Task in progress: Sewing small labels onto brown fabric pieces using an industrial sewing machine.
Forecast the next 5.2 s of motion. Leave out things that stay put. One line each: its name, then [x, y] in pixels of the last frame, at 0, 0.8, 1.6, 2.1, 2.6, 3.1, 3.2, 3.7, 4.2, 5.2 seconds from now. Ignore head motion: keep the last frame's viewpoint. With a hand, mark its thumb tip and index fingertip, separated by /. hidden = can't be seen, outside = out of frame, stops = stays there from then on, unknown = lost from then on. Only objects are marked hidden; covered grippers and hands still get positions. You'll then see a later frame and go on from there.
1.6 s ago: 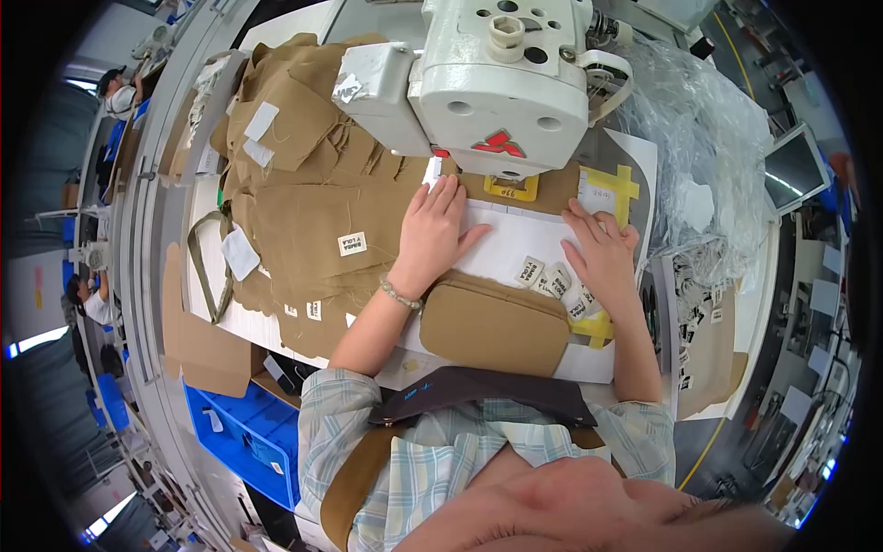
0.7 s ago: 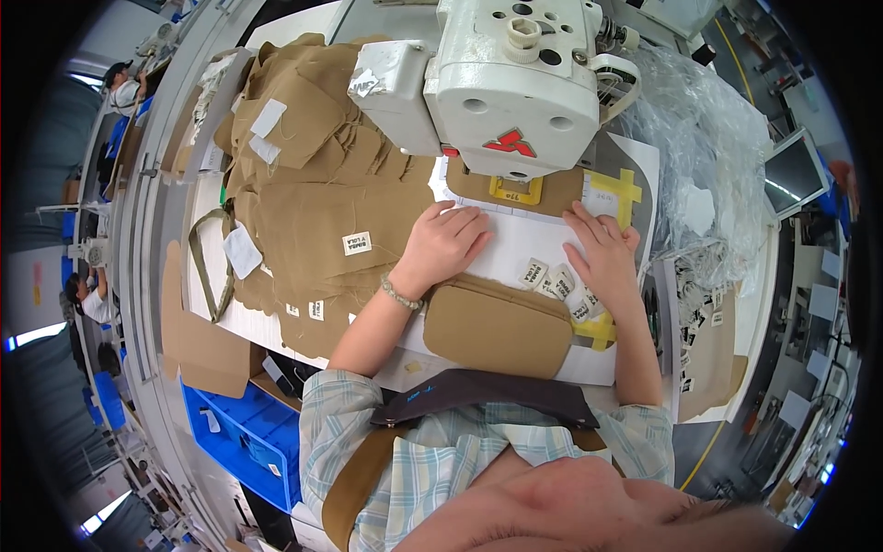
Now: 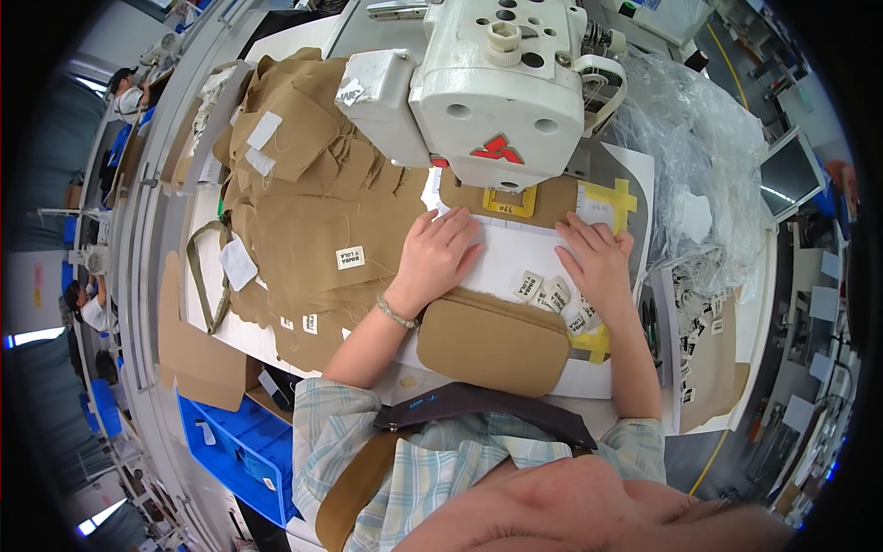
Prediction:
small white printed label: [528, 286] [528, 286] [528, 286] [527, 280] [507, 243] [509, 201] [510, 196] [511, 190] stops
left hand: [476, 246]/[475, 225] [473, 231]/[452, 181] [484, 262]/[493, 222] [479, 274]/[486, 247] [499, 244]/[506, 218] [499, 233]/[510, 201] [497, 232]/[506, 199] stops
right hand: [560, 253]/[563, 226] [561, 251]/[561, 225] [568, 286]/[562, 274] [534, 276]/[534, 272] [512, 246]/[518, 232] [521, 196]/[518, 190] [522, 188]/[521, 183] [518, 181]/[520, 163] [535, 187]/[532, 179] [528, 218]/[516, 196]

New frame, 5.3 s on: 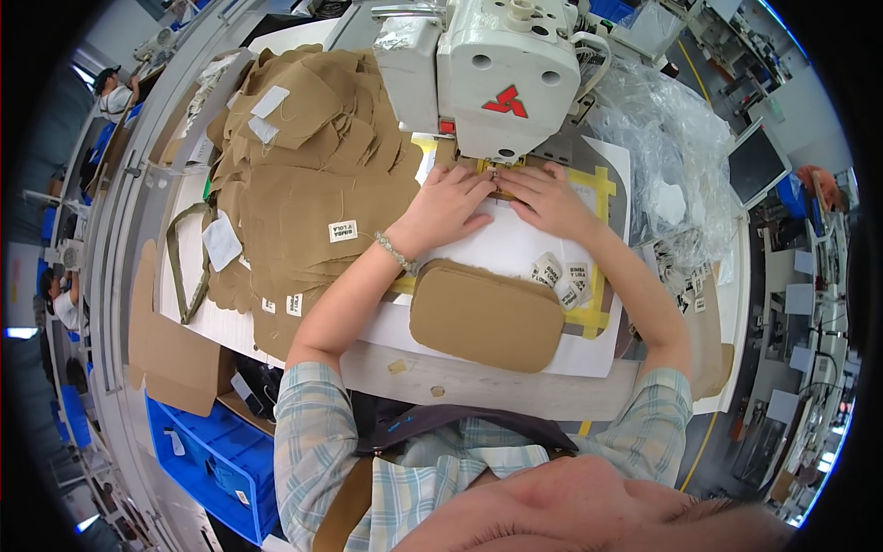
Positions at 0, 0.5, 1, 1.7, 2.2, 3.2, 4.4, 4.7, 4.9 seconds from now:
left hand: [485, 219]/[491, 184] [484, 214]/[484, 174] [472, 213]/[464, 170] [471, 212]/[464, 170] [455, 213]/[454, 171] [464, 212]/[473, 180] stops
right hand: [513, 205]/[501, 183] [513, 204]/[497, 180] [516, 201]/[500, 181] [513, 197]/[502, 185] [515, 189]/[499, 170] [519, 215]/[512, 197] [513, 222]/[506, 199] [509, 220]/[496, 191] [512, 206]/[512, 192]

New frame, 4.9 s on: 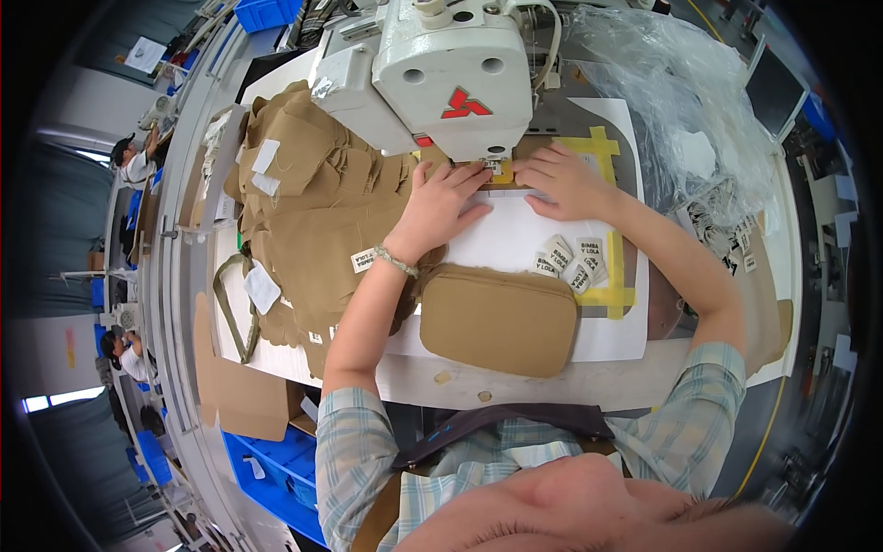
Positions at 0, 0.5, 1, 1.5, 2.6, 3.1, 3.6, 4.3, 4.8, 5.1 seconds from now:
brown fabric piece: [494, 170] [497, 162] [489, 160] [505, 163] [514, 236] [496, 236] [402, 218] [394, 224] [374, 232] [374, 236]
small white printed label: [494, 167] [494, 162] [487, 162] [502, 163] [514, 243] [494, 246] [407, 223] [399, 229] [374, 240] [375, 243]
black and green thread snips: hidden hidden hidden hidden hidden [674, 260] [714, 247] [479, 187] [543, 191] [635, 213]
left hand: [486, 209]/[488, 174] [484, 199]/[485, 166] [461, 214]/[466, 179] [453, 182]/[443, 160] [465, 258]/[475, 252] [456, 268]/[465, 260] [372, 263]/[375, 241] [364, 267]/[367, 245] [340, 243]/[335, 234] [332, 251]/[318, 240]
right hand: [529, 196]/[525, 183] [532, 171]/[544, 169] [554, 162]/[547, 152] [572, 167]/[566, 165] [561, 260]/[548, 239] [675, 278]/[688, 268] [719, 261]/[724, 245] [504, 194]/[486, 177] [550, 199]/[544, 172] [635, 216]/[637, 188]

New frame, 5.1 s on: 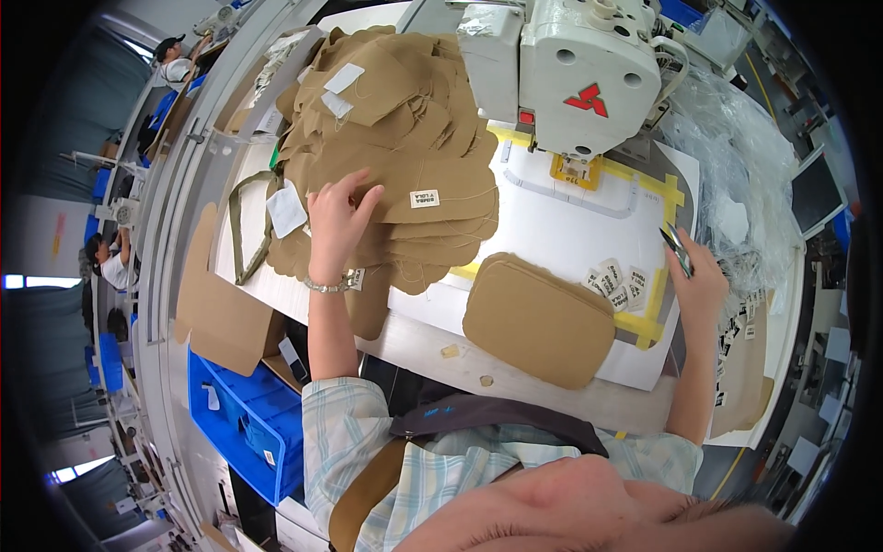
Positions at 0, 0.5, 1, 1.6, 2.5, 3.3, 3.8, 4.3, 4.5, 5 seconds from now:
brown fabric piece: [424, 192] [442, 191] [425, 189] stops
black and green thread snips: [676, 251] [701, 315] [699, 312] stops
white backing patch: hidden hidden hidden [593, 232] [587, 230] [588, 238] [599, 234] [588, 225] [580, 223] [581, 204]
left hand: [379, 192]/[366, 177] [456, 190]/[449, 158] [536, 234]/[544, 202] [581, 236]/[595, 206] [576, 230]/[587, 210] [580, 238]/[592, 218] [577, 228]/[579, 225] [570, 222]/[569, 221] [569, 221]/[570, 215] [567, 229]/[576, 221]
right hand: [671, 254]/[681, 231] [696, 303]/[709, 286] [661, 263]/[673, 241] [605, 238]/[611, 233] [610, 226]/[602, 227] [602, 230]/[598, 231] [620, 227]/[620, 230] [615, 222]/[628, 204] [585, 231]/[595, 215] [590, 211]/[596, 202]

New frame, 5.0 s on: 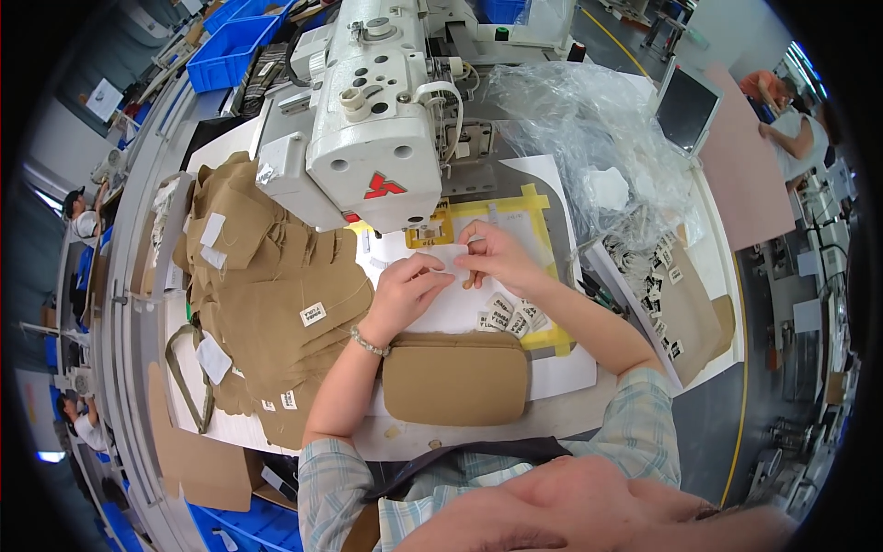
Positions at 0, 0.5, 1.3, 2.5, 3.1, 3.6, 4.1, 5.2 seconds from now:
white backing patch: [447, 258] [440, 247] [429, 242] [429, 241] [427, 231] stops
left hand: [445, 285]/[448, 276] [434, 272]/[439, 255] [432, 290]/[433, 248] unknown
right hand: [457, 260]/[461, 248] [465, 263]/[459, 248] [465, 269]/[451, 251] [469, 266]/[453, 253] [464, 268]/[453, 244] [462, 270]/[453, 243] [514, 376]/[504, 342] [516, 362]/[520, 346]

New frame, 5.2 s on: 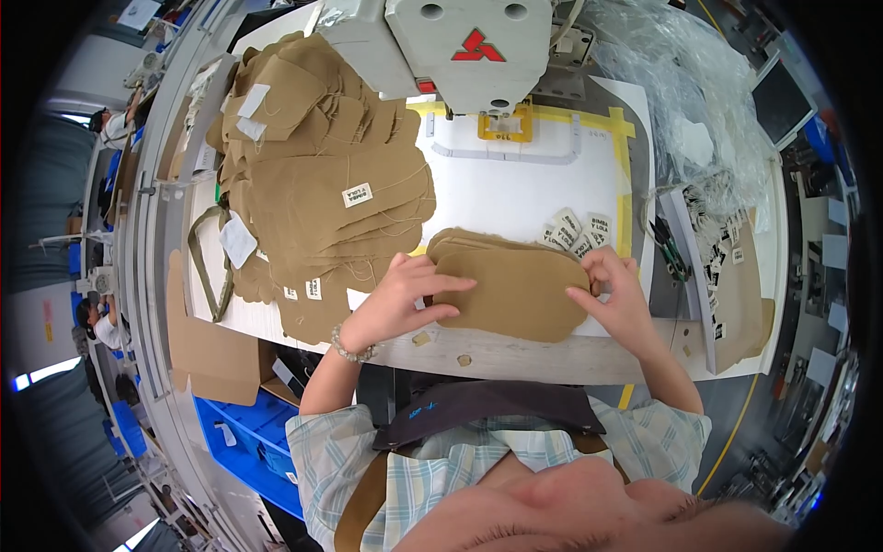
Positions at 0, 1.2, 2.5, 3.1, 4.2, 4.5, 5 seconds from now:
brown fabric piece: [510, 293] [503, 131] stops
left hand: [452, 315]/[468, 281] [436, 122]/[439, 118] [440, 165]/[437, 135] [458, 181]/[443, 139] [461, 183]/[439, 128] [460, 181]/[428, 122] [461, 184]/[443, 131]
right hand: [572, 291]/[578, 275] [560, 118]/[551, 109] [569, 158]/[569, 132] [557, 188]/[562, 158] [564, 190]/[568, 157] stops

